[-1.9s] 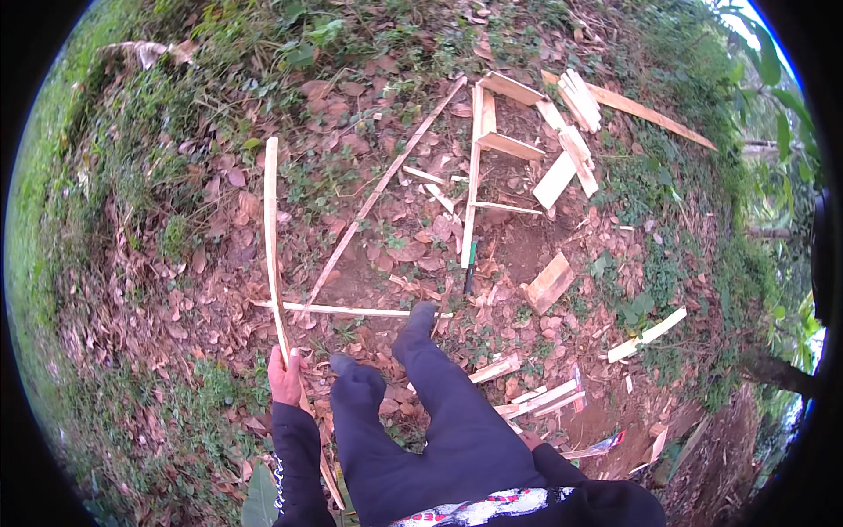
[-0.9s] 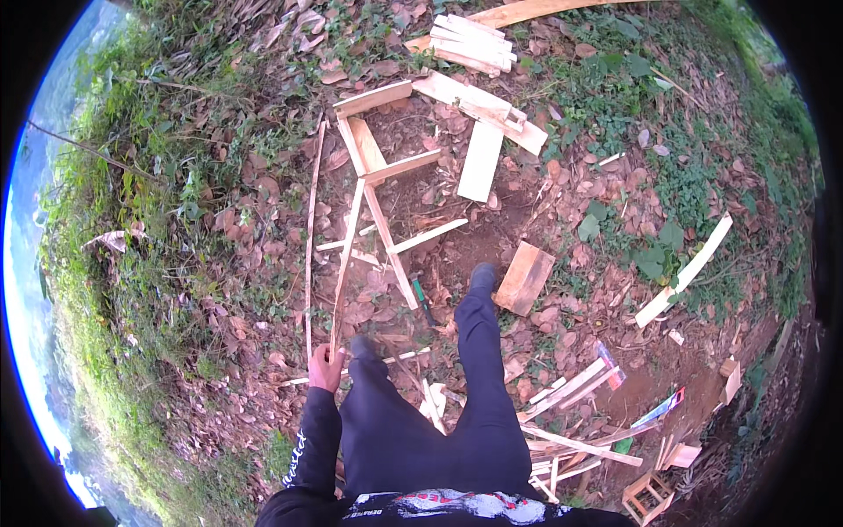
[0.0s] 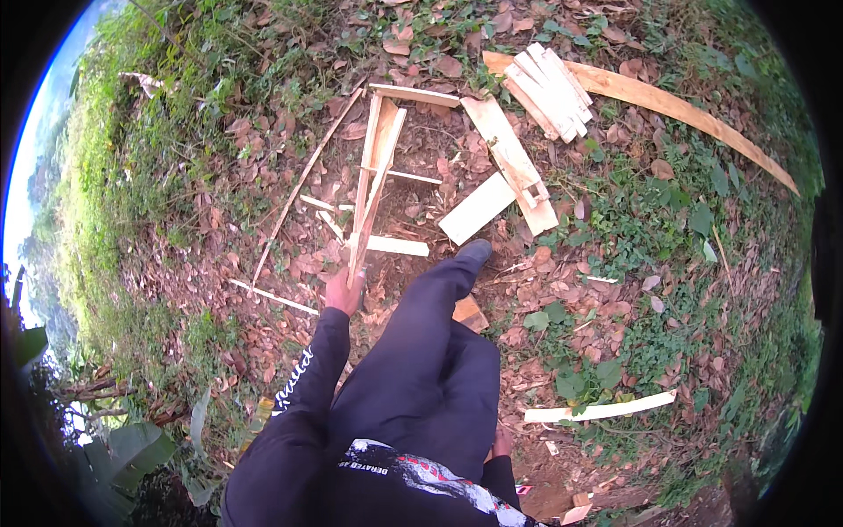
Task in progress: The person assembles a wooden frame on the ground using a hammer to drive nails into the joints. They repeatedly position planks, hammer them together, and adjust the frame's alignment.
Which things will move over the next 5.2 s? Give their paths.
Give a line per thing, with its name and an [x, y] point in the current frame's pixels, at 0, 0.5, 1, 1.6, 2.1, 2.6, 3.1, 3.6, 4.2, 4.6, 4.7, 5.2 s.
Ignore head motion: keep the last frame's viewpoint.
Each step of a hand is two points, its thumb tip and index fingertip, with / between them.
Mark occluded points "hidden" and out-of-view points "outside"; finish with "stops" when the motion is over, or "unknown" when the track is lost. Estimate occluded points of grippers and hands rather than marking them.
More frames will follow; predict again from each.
long narrow wooden strip: [377, 191] [416, 160] [437, 161] [437, 163] [438, 166] [435, 166] [436, 182] stops
left hand: [362, 274]/[354, 272] [414, 235]/[406, 233] [431, 219]/[425, 213] [435, 221]/[429, 215] [433, 220]/[425, 214] [433, 219]/[426, 215] [421, 225]/[406, 214] [462, 230]/[458, 230] [476, 237]/[472, 232] stops
right hand: [497, 426]/[491, 428] [555, 292]/[557, 288] [473, 130]/[472, 132] [439, 123]/[438, 125] [443, 123]/[442, 126] [442, 123]/[442, 127] [495, 133]/[491, 132] [545, 203]/[544, 200] [537, 194]/[538, 191] [537, 189]/[538, 190] [538, 189]/[539, 190] [543, 192]/[546, 191]

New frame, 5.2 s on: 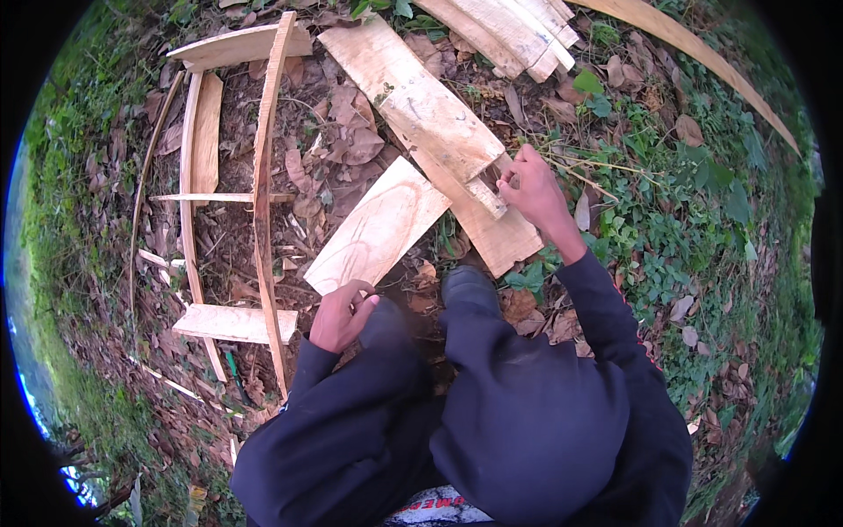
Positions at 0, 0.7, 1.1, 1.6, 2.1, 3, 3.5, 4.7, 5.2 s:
long narrow wooden strip: [261, 200] [261, 200] [261, 200] [261, 200] [261, 200] [261, 200] [261, 200] [278, 86] [527, 125]
green-handled claw hammer: [233, 370] [233, 370] [233, 370] [233, 370] [233, 370] [246, 352] [232, 390] [199, 361] [256, 297]
box-like wooden block: [448, 137] [448, 137] [448, 137] [459, 122] [587, 163] [571, 169] stops
left hand: [375, 301]/[370, 292] [398, 299]/[404, 277] [400, 298]/[400, 290] [377, 303]/[381, 295] [233, 381]/[234, 372] [249, 356]/[238, 355] [236, 384]/[231, 389] [177, 344]/[172, 343] [239, 274]/[236, 269]
right hand: [504, 186]/[511, 183] [404, 291]/[410, 298] [450, 213]/[457, 194] [480, 167]/[495, 106] [589, 195]/[618, 161] [361, 167]/[363, 158] [283, 149]/[291, 156] unknown

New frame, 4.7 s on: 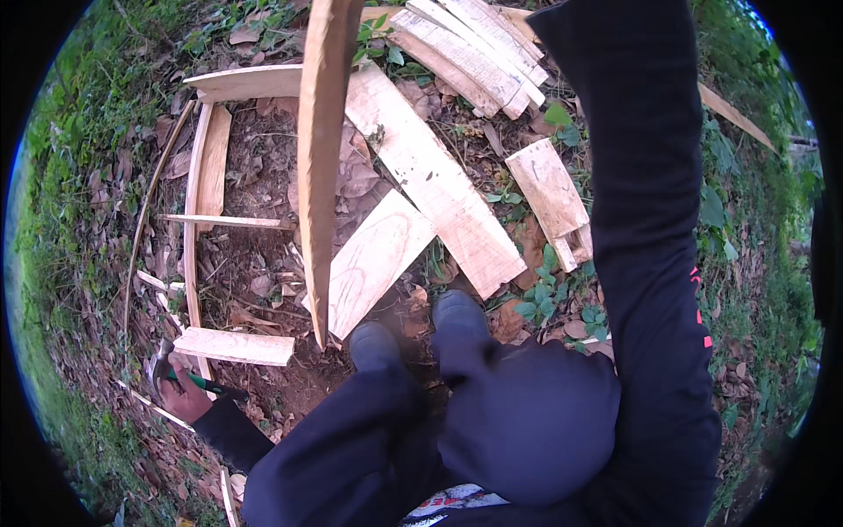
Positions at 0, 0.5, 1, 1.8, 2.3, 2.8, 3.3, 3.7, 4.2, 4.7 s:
long narrow wooden strip: [324, 105] [500, 151] [547, 170] [547, 156] [559, 169] [552, 188] [577, 189] [573, 204] [503, 229] [497, 238]
green-handled claw hammer: [196, 379] [258, 317] [355, 308] [365, 301] [362, 305] [364, 313] [315, 311] stops
box-like wooden block: [552, 198] [552, 198] [552, 198] [552, 198] [552, 198] [552, 198] [551, 188] [549, 192] [460, 230] [454, 227]
short wide wooden plank: [373, 261] [373, 261] [373, 261] [373, 261] [373, 261] [362, 262] [325, 246] stops
left hand: [176, 360]/[170, 360] [243, 293]/[239, 290] [365, 307]/[350, 300] [378, 302]/[364, 299] [374, 306]/[360, 301] [373, 314]/[364, 306] [326, 305]/[312, 293] stops

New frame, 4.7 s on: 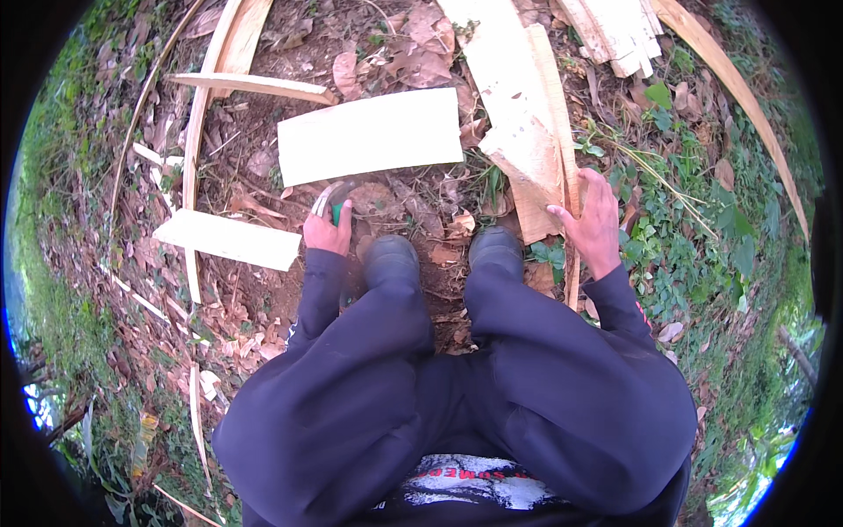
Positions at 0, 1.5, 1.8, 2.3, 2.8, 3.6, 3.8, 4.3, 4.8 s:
long narrow wooden strip: [572, 191] [536, 186] [532, 201] [550, 221] [559, 240] [586, 258] [579, 254] [585, 249] [580, 240]
green-handled claw hammer: [336, 213] [328, 222] [327, 225] [383, 271] stops
left hand: [348, 202]/[335, 187] [326, 205]/[312, 210] [323, 203]/[304, 204] [359, 167]/[340, 173] [458, 128]/[446, 117] [472, 113]/[456, 111] [471, 112]/[457, 109] [400, 120]/[410, 115] [484, 106]/[481, 100]
right hand: [552, 211]/[584, 165] [552, 261]/[570, 250] [553, 283]/[560, 273] [582, 288]/[584, 288] [585, 285]/[585, 287] [544, 207]/[563, 191] [512, 158]/[520, 144] [513, 157]/[518, 144] [517, 152]/[520, 138]

